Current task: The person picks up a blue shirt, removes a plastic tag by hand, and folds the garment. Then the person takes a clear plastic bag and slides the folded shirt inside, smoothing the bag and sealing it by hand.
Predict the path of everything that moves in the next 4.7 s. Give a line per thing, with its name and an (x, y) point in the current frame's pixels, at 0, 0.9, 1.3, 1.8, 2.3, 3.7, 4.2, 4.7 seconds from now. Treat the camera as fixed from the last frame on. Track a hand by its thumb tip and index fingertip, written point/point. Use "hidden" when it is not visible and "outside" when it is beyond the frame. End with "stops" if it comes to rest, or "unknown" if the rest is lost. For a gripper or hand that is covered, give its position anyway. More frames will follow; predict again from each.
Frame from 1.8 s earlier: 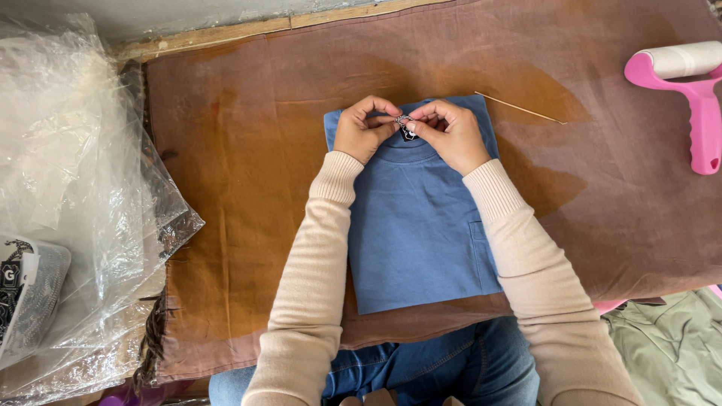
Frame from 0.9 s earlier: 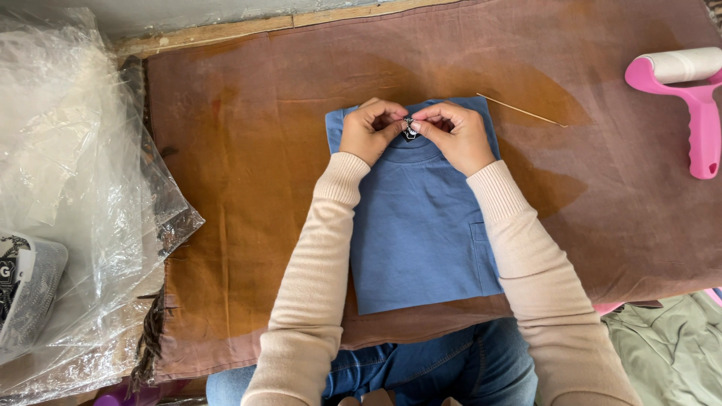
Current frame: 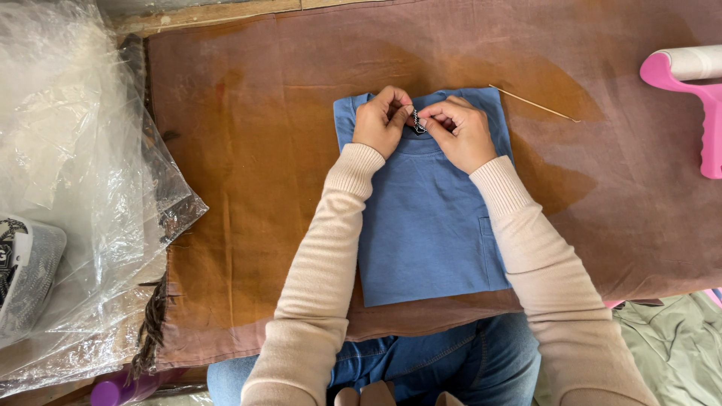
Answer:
black hang tag with string: (417, 123) (417, 112) (439, 116) (420, 150) stops
clear plastic bag: hidden hidden hidden hidden hidden hidden (15, 221) (128, 193)
clear plastic tub of tags: (16, 276) (16, 276) (16, 276) (16, 276) (16, 276) outside outside outside
left hand: (411, 108)/(413, 108) (386, 107)/(395, 101) (388, 108)/(398, 92) (395, 94)/(414, 74) (435, 242)/(431, 183) (24, 306)/(11, 297) outside (12, 304)/outside
right hand: (422, 120)/(420, 115) (429, 119)/(432, 111) (453, 111)/(448, 105) (448, 171)/(444, 152) (457, 244)/(462, 197) (246, 348)/(230, 313) (100, 215)/(95, 189) (192, 157)/(195, 154)

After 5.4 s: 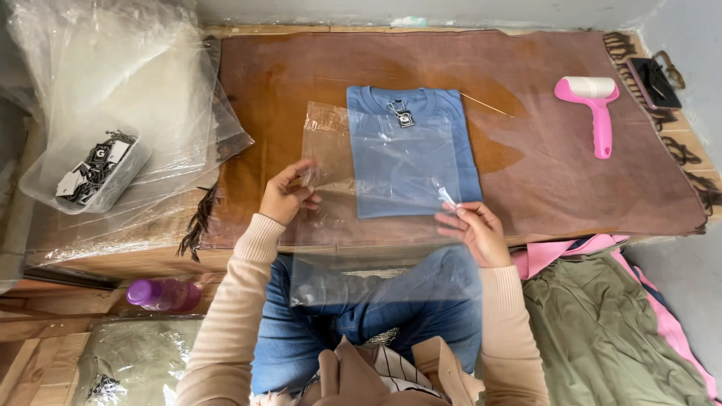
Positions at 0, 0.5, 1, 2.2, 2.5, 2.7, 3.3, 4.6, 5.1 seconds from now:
blue folded T-shirt: (412, 150) (412, 150) (412, 150) (412, 150) (412, 150) (412, 150) (412, 150) (459, 174) (454, 240)
black hang tag with string: (405, 118) (405, 118) (405, 118) (405, 118) (405, 118) (405, 118) (405, 118) (449, 133) (488, 221)
clear plastic bag: (384, 203) (318, 132) (334, 151) (300, 94) (308, 83) (307, 103) (314, 125) stops
left hand: (313, 189)/(312, 161) (242, 120)/(251, 93) (271, 132)/(282, 105) (295, 21)/outside (320, 177)/(305, 137) (295, 188)/(294, 144) (302, 180)/(310, 145) (321, 232)/(313, 202) (394, 275)/(402, 271)
right hand: (459, 212)/(460, 206) (456, 172)/(469, 151) (440, 170)/(452, 145) (387, 134)/(384, 128) (371, 162)/(372, 155) (353, 177)/(356, 167) (456, 187)/(467, 168) (498, 155)/(517, 145) (473, 291)/(474, 281)

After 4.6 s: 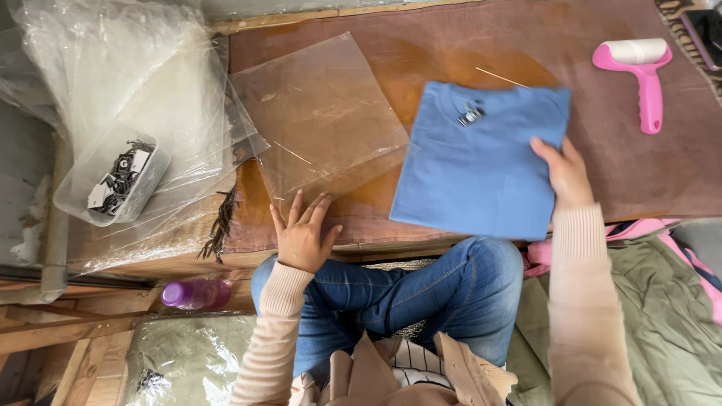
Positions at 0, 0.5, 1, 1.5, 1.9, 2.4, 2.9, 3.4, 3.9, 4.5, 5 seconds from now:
blue folded T-shirt: (483, 160) (480, 231) (480, 238) (478, 239) (490, 229) (472, 236) (467, 233) (471, 233) (472, 235) (480, 239) (592, 265)
black hang tag with string: (470, 115) (516, 209) (520, 216) (517, 214) (528, 208) (513, 230) (508, 231) (510, 231) (510, 228) (521, 229) (640, 222)
clear plastic bag: (319, 118) (319, 118) (319, 118) (319, 118) (319, 118) (319, 118) (370, 70) (343, 109) (333, 112) (349, 118) (349, 118)
left hand: (340, 227)/(330, 198) (417, 269)/(425, 263) (437, 278)/(435, 265) (435, 277)/(431, 265) (434, 243)/(429, 216) (389, 201)/(374, 176) (324, 39)/(331, 35) (266, 175)/(263, 175) (286, 155)/(277, 154) (391, 267)/(383, 255) (459, 278)/(473, 242)
right hand: (527, 136)/(548, 122) (502, 283)/(503, 271) (548, 288)/(541, 278) (548, 243)/(545, 243) (552, 257)/(551, 244) (528, 259)/(525, 249) (526, 263)/(516, 249) (522, 257)/(520, 245) (523, 256)/(523, 243) (539, 253)/(535, 242) (673, 259)/(667, 237)

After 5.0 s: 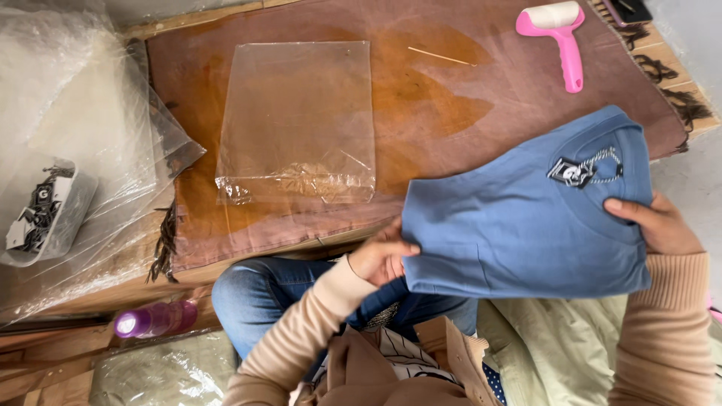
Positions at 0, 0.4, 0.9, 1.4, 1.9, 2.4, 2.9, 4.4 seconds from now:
blue folded T-shirt: (530, 220) (403, 135) (380, 172) (376, 16) (361, 157) (361, 156) (363, 154) (364, 132)
black hang tag with string: (570, 173) (455, 98) (405, 142) (426, 18) hidden hidden hidden hidden
left hand: (416, 254)/(426, 217) (311, 189)/(297, 121) (315, 186)/(310, 168) (284, 91)/(281, 18) (275, 158)/(296, 143) (303, 234)/(305, 214) (294, 223)/(299, 214) (283, 125)/(276, 117)
right hand: (607, 203)/(600, 184) (484, 133)/(479, 112) (428, 153)/(427, 147) (451, 44)/(452, 18) (440, 150)/(422, 148) (412, 229)/(392, 180) (429, 210)/(403, 187) (366, 142)/(382, 120)

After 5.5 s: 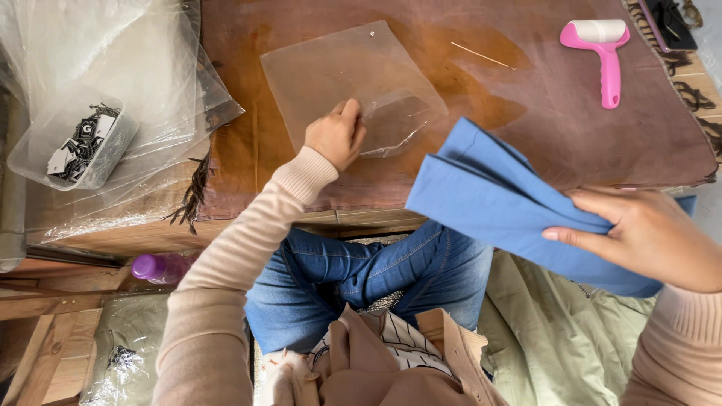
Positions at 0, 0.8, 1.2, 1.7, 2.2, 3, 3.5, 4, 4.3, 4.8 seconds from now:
blue folded T-shirt: (541, 214) (496, 171) (429, 151) (410, 145) (432, 182) (530, 214) (521, 213) (537, 212) (565, 226) (520, 179)
black hang tag with string: hidden hidden hidden hidden (445, 260) (559, 296) (543, 289) (550, 287) (573, 304) hidden
clear plastic bag: (352, 90) (392, 96) (360, 109) (358, 106) (352, 113) (384, 31) (319, 64) (501, 111) (502, 129) (321, 96)
left hand: (362, 125)/(355, 119) (418, 105)/(419, 101) (448, 142)/(443, 143) (434, 155)/(431, 151) (409, 150)/(409, 143) outside (298, 131)/(296, 135) (408, 211)/(404, 203) (416, 154)/(434, 127) (295, 174)/(296, 150)
right hand: (555, 238)/(551, 207) (491, 177)/(520, 172) (435, 166)/(449, 161) (428, 154)/(428, 148) (434, 176)/(434, 161) (547, 224)/(533, 200) (552, 231)/(540, 209) (556, 222)/(565, 222) (586, 239)/(636, 242) (543, 193)/(570, 197)

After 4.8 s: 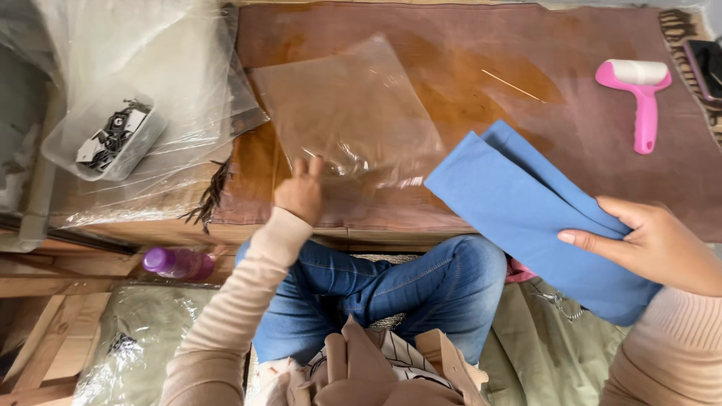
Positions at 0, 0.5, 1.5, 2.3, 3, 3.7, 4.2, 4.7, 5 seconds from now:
blue folded T-shirt: (544, 220) (454, 196) (471, 228) (407, 166) (380, 148) (367, 162) (369, 163) (390, 159) (383, 144)
clear plastic bag: (347, 113) (313, 111) (371, 111) (379, 144) (355, 138) (349, 149) (345, 151) (368, 153) (367, 143)
left hand: (313, 185)/(316, 163) (347, 161)/(341, 159) (408, 182)/(412, 161) (426, 213)/(432, 199) (396, 208)/(399, 197) (374, 218)/(376, 207) (367, 228)/(369, 216) (380, 229)/(383, 222) (384, 216)/(383, 214)
right hand: (568, 238)/(596, 246) (475, 216)/(510, 211) (480, 240)/(500, 239) (406, 173)/(421, 165) (377, 170)/(398, 132) (375, 173)/(365, 148) (365, 180)/(361, 154) (355, 181)/(368, 140) (348, 158)/(358, 117)

